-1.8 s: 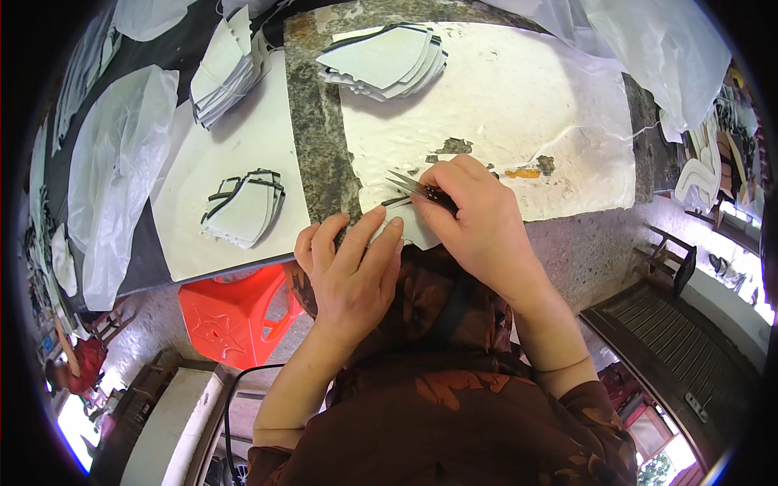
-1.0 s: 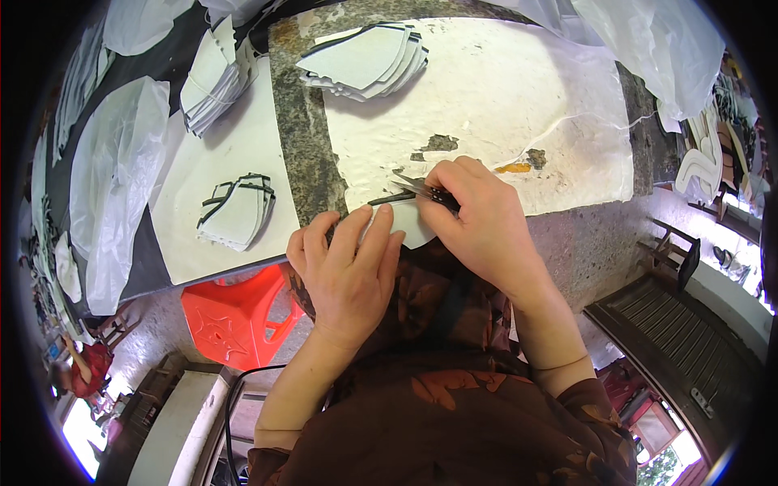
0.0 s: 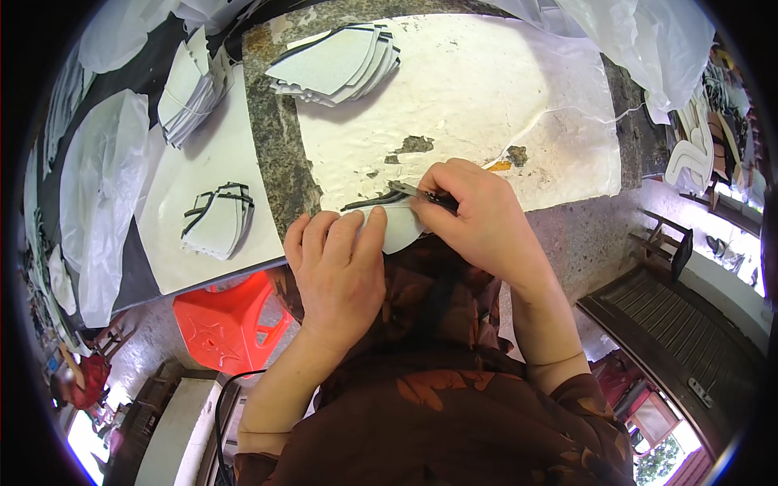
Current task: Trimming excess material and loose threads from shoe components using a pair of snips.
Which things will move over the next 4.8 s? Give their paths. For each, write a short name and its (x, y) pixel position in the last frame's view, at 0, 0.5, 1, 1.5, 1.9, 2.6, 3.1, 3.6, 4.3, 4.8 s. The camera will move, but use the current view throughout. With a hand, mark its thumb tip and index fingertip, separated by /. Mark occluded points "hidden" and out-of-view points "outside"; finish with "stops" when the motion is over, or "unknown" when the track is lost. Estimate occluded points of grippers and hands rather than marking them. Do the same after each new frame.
black thread snips: (427, 196) (427, 201) (430, 195) (434, 186) (432, 185) (440, 187) (424, 195) (434, 170) (431, 211) (447, 218)
pale shoe piece with black trim: (389, 226) (390, 226) (393, 226) (396, 223) (397, 221) (402, 229) (401, 238) (405, 221) (381, 253) (408, 253)
thin white tape strip: (539, 115) (540, 125) (540, 122) (541, 121) (545, 121) (554, 135) (554, 148) (572, 152) (538, 140) (546, 141)
left hand: (370, 241)/(379, 212) (372, 235)/(371, 212) (367, 246)/(385, 214) (368, 246)/(397, 211) (372, 243)/(393, 204) (393, 245)/(386, 213) (386, 245)/(399, 229) (392, 240)/(399, 232) (367, 242)/(375, 221) (404, 240)/(408, 214)
right hand: (420, 204)/(433, 196) (419, 210)/(433, 206) (424, 203)/(438, 199) (427, 194)/(441, 191) (424, 191)/(437, 186) (422, 203)/(427, 205) (417, 219)/(425, 231) (410, 189)/(411, 190) (450, 212)/(428, 198) (432, 240)/(426, 207)

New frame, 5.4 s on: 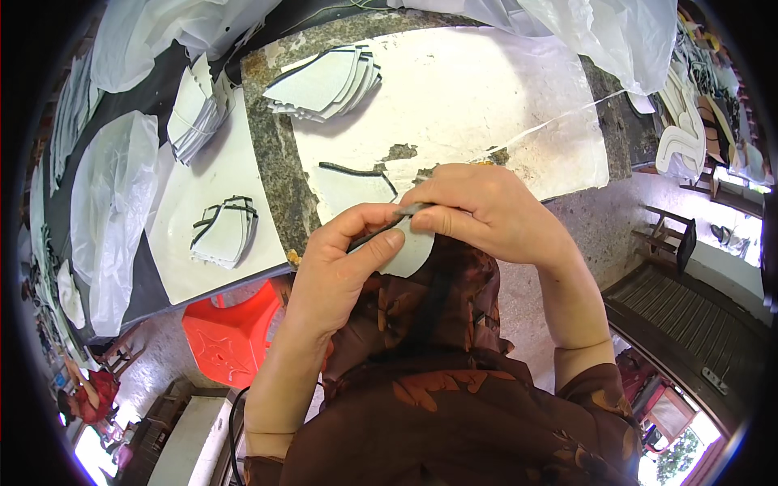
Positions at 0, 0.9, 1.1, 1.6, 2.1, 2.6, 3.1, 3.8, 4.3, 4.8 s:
black thread snips: (418, 209) (393, 203) (385, 214) (399, 203) (386, 287) (414, 232) (438, 194) (388, 203) stops
pale shoe piece with black trim: (404, 247) (358, 270) (351, 273) (314, 267) (220, 248) stops
pale shoe piece with black trim: (354, 191) (354, 191) (354, 191) (354, 191) (354, 191) (354, 191) (382, 214) (379, 226) stops
thin white tape strip: (523, 135) (493, 148) (488, 148) (470, 147) (471, 165) (494, 147) (511, 141) (495, 144) (495, 141) (496, 138)
left hand: (398, 235)/(403, 216) (320, 269)/(309, 218) (324, 266)/(327, 247) (288, 271)/(290, 270) (303, 260)/(306, 212) (356, 250)/(355, 244) (389, 269)/(382, 231) (386, 267)/(380, 234) (384, 268)/(380, 233) (377, 261)/(378, 231)
right hand: (416, 223)/(414, 203) (365, 235)/(373, 241) (355, 243)/(365, 247) (366, 229)/(363, 236) (390, 291)/(352, 286) (385, 250)/(389, 239) (406, 206)/(411, 207) (381, 214)/(385, 202) (386, 210)/(390, 197) (384, 208)/(394, 199)

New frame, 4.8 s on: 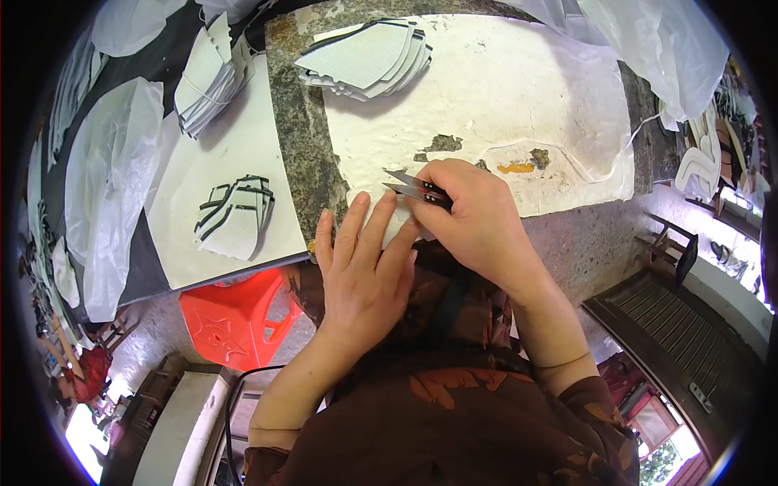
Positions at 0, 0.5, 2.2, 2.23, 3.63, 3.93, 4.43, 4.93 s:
black thread snips: (422, 190) (432, 182) (468, 178) (468, 178) (469, 171) (467, 165) (479, 196) (477, 212)
pale shoe piece with black trim: (408, 216) (414, 213) (434, 209) (434, 209) (443, 208) (442, 205) (434, 217) (431, 260)
thin white tape strip: (543, 142) (543, 138) (553, 133) (554, 133) (557, 135) (562, 137) (583, 163) (577, 153)
left hand: (402, 255)/(409, 224) (402, 253)/(406, 219) (418, 237)/(419, 200) (417, 237)/(419, 200) (414, 238)/(443, 192) (417, 232)/(425, 179) (418, 240)/(418, 176) (431, 250)/(413, 251)
right hand: (419, 201)/(429, 192) (432, 193)/(439, 182) (464, 185)/(468, 183) (464, 184)/(469, 182) (464, 180)/(476, 171) (459, 178)/(476, 166) (465, 210)/(469, 189) (460, 244)/(459, 233)

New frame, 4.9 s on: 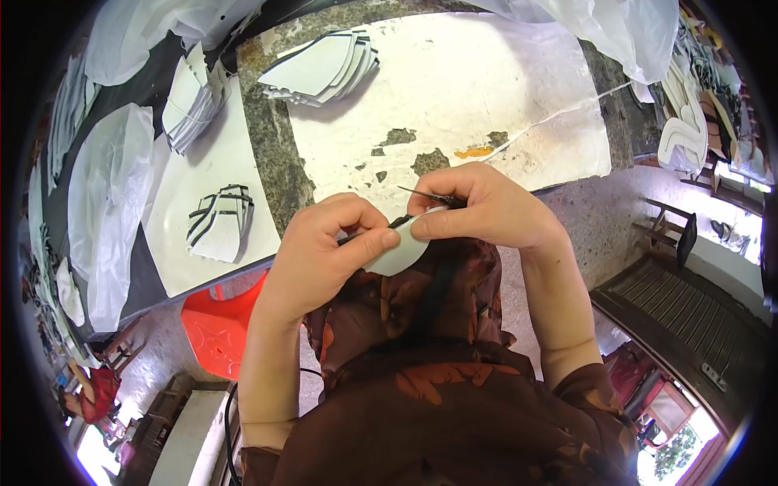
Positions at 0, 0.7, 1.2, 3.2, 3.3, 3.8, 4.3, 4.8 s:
black thread snips: (435, 197) (417, 213) (425, 203) (404, 178) (401, 181) (397, 190) (459, 59) (403, 81)
pale shoe piece with black trim: (394, 247) (362, 258) (389, 249) (229, 225) (231, 228) (213, 231) (194, 236) (194, 236)
thin white tape strip: (530, 126) (524, 127) (523, 123) (509, 123) (504, 125) (511, 124) (526, 103) (539, 84)
stack of black-trimmed shoe pieces: (320, 68) (320, 68) (320, 68) (320, 68) (320, 68) (320, 68) (349, 65) (354, 125)
left hand: (394, 237)/(379, 241) (371, 230)/(377, 223) (397, 224)/(403, 208) (259, 246)/(208, 175) (257, 243)/(221, 172) (260, 200)/(218, 134) (357, 113)/(334, 28) (347, 158)/(343, 71)
right hand: (419, 228)/(422, 220) (445, 203)/(408, 197) (421, 218)/(413, 196) (395, 193)/(391, 189) (388, 200)/(385, 195) (378, 205)/(376, 201) (426, 81)/(425, 62) (401, 113)/(385, 99)

